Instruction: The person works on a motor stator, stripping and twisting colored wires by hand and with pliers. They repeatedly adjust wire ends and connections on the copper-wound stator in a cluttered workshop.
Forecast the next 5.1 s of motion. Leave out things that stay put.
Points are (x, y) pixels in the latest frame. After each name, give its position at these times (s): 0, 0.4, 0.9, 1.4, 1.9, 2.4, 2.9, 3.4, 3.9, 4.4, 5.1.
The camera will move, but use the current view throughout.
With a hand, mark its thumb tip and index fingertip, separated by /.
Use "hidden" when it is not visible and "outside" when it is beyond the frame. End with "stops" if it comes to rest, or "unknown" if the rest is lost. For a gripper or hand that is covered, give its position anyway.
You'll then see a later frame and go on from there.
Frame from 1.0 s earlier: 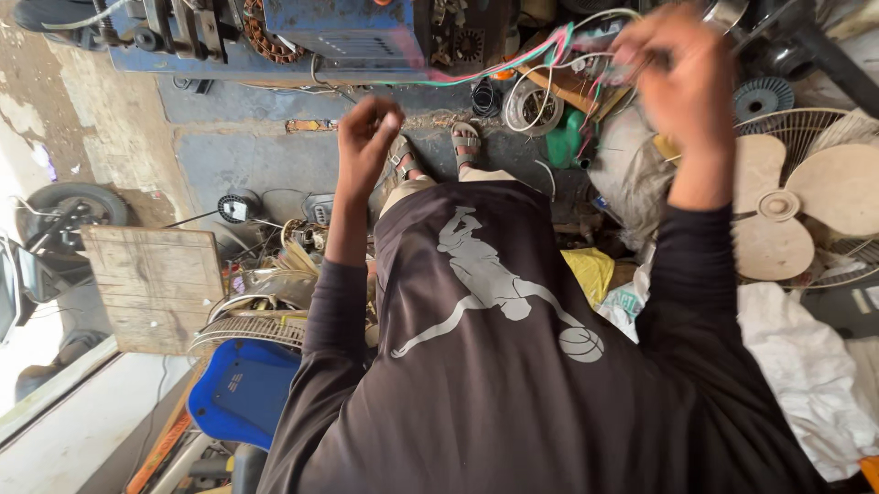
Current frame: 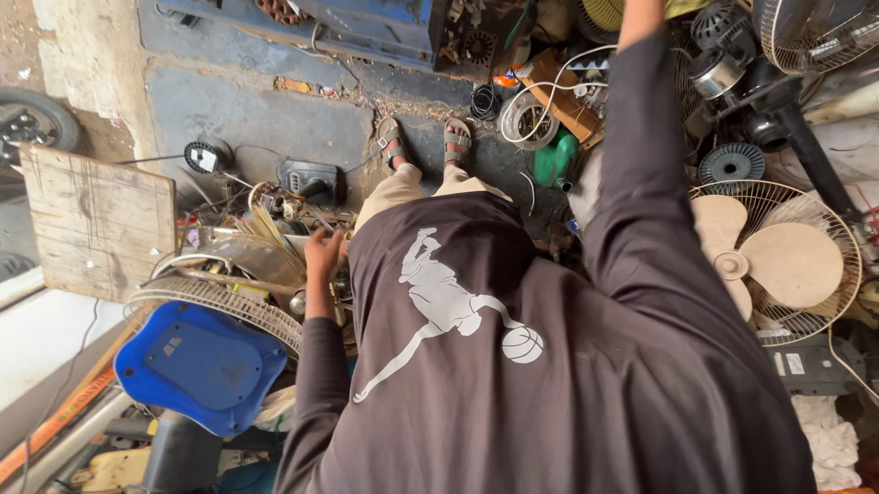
orange-handled scissors: hidden outside outside outside (425, 59) (368, 58) (388, 29) (389, 26) (418, 26) (375, 44) (356, 35)
pink stator lead wire: hidden hidden outside outside outside outside (412, 0) (412, 4) (405, 1) (401, 0) hidden
left hand: (356, 203)/(347, 208) (312, 196)/(308, 201) (268, 34)/(240, 3) outside outside outside outside outside outside outside outside
right hand: (548, 56)/(540, 65) (521, 125)/(532, 115) (499, 94)/(510, 84) (465, 73)/(474, 65) (434, 91)/(450, 71) (387, 113)/(409, 84) (408, 67)/(427, 51) (391, 67)/(415, 44) (407, 60)/(442, 50) (378, 67)/(402, 24) outside

